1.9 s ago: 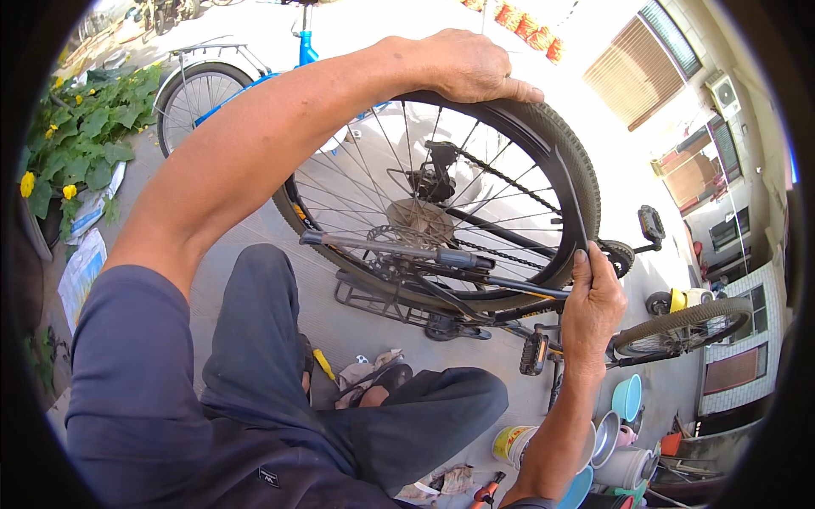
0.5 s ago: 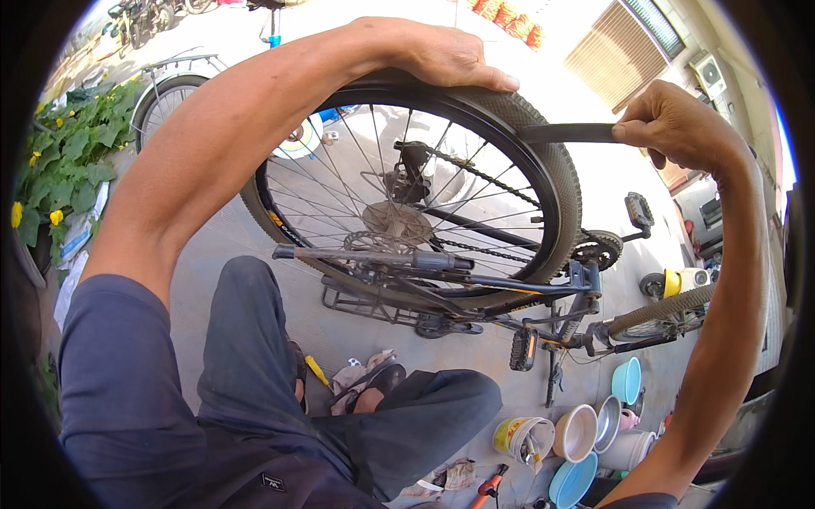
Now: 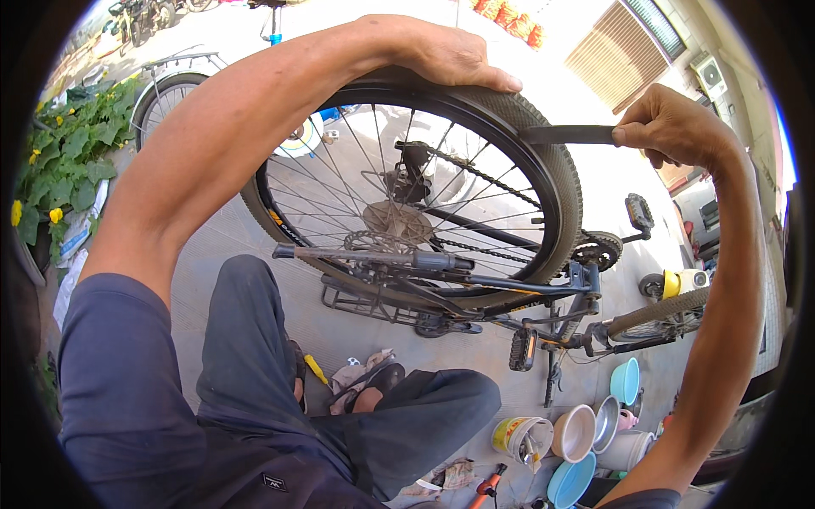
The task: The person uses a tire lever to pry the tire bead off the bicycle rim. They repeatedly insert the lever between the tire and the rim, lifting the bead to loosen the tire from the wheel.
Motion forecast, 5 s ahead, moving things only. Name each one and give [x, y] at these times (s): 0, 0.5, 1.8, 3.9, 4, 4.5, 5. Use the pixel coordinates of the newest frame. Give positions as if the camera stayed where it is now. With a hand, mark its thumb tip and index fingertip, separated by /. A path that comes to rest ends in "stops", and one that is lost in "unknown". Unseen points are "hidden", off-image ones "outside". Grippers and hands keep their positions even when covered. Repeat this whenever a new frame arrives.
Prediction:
black metal tire lever: [611, 135] [625, 136] [527, 226] [595, 182] [594, 198] [586, 237] [582, 263]
black spoked bicycle wheel with knobby tire: [410, 204] [409, 205] [406, 205] [400, 209] [400, 211] [403, 207] [403, 230]
left hand: [523, 92]/[464, 89] [525, 93]/[469, 84] [517, 88]/[464, 87] [459, 112]/[478, 75] [461, 112]/[484, 76] [412, 158]/[404, 117] [383, 71]/[405, 93]
right hand: [617, 139]/[631, 149] [619, 140]/[627, 143] [517, 267]/[545, 234] [584, 156]/[568, 163] [583, 171]/[570, 168] [588, 209]/[585, 198] [581, 243]/[581, 229]

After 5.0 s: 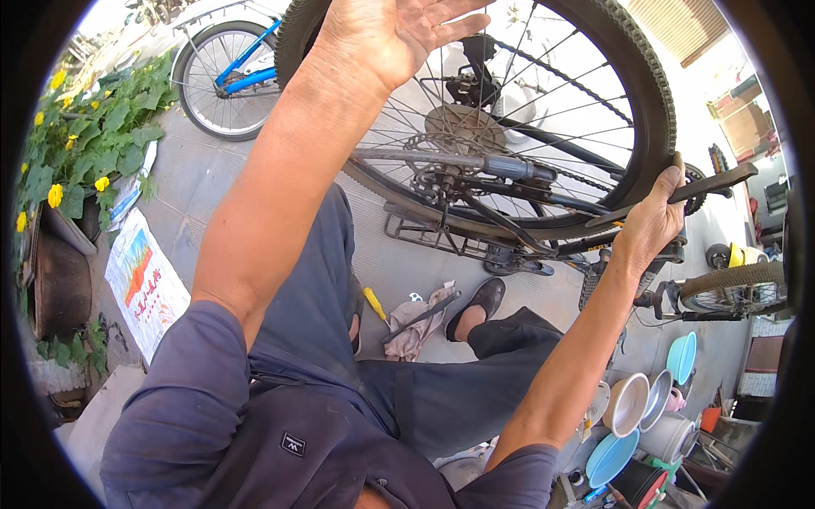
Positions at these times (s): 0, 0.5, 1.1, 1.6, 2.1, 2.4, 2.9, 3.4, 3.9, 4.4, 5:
black metal tire lever: [675, 195] [655, 223] [659, 239] [671, 242] [667, 237] [659, 233] [663, 236] [666, 232] [658, 234] stops
black spoked bicycle wheel with knobby tire: [471, 127] [498, 145] [483, 135] [491, 122] [493, 121] [493, 126] [496, 129] [485, 123] [484, 116] [482, 112] [468, 114]
left hand: outside outside outside outside/[396, 3] outside/[537, 6] outside outside outside outside/[363, 1] outside outside
right hand: [676, 168]/[672, 155] [658, 200]/[658, 185] [673, 216]/[667, 191] [680, 218]/[674, 187] [670, 212]/[670, 187] [668, 214]/[663, 194] [673, 214]/[668, 190] [680, 211]/[672, 179] [668, 211]/[666, 191] stops

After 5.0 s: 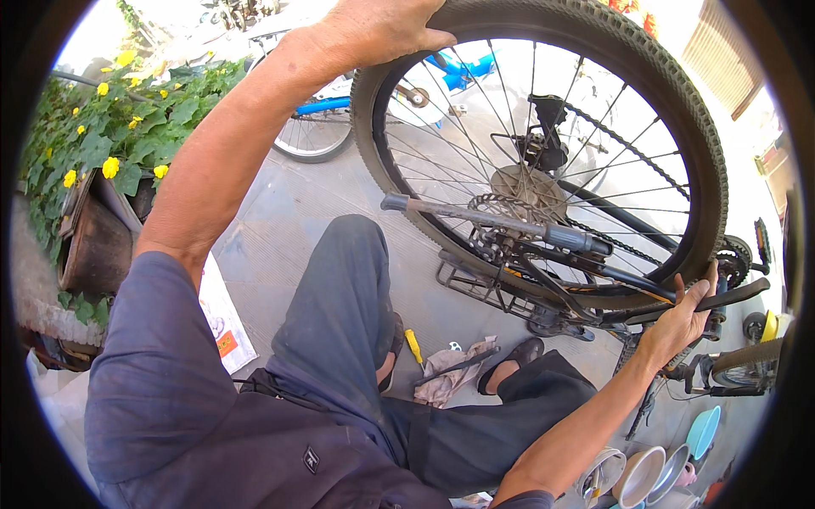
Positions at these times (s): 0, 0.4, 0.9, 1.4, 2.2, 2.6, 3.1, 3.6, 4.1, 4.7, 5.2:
black spoked bicycle wheel with knobby tire: [535, 176] [534, 168] [554, 187] [553, 192] [543, 187] [544, 188] [539, 185] [533, 184] [526, 168] [534, 179] [530, 181]
left hand: [439, 36]/outside [427, 37]/[421, 9] [414, 38]/outside [380, 67]/[364, 21] [369, 117]/[346, 104] [365, 96]/[349, 86] [363, 102]/[349, 88] [374, 132]/[344, 119] [373, 135]/[352, 125] [387, 168]/[375, 168] [384, 168]/[368, 166]
right hand: [711, 283]/[713, 262] [710, 280]/[713, 259] [709, 278]/[714, 257] [704, 282]/[711, 263] [699, 273]/[714, 254] [706, 283]/[707, 267] [700, 284]/[702, 272] stops

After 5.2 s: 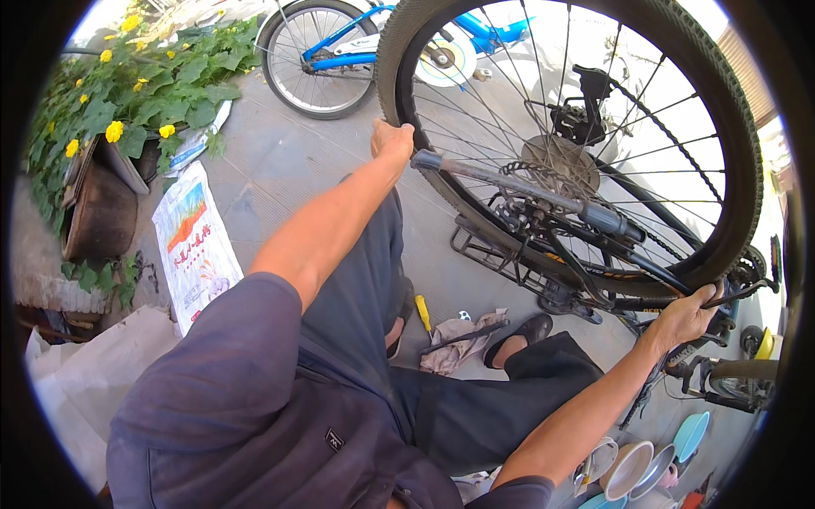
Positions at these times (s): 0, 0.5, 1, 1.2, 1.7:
left hand: [406, 128]/[388, 124] [419, 148]/[397, 147] [428, 160]/[409, 163] [431, 163]/[423, 168] [424, 168]/[419, 169]

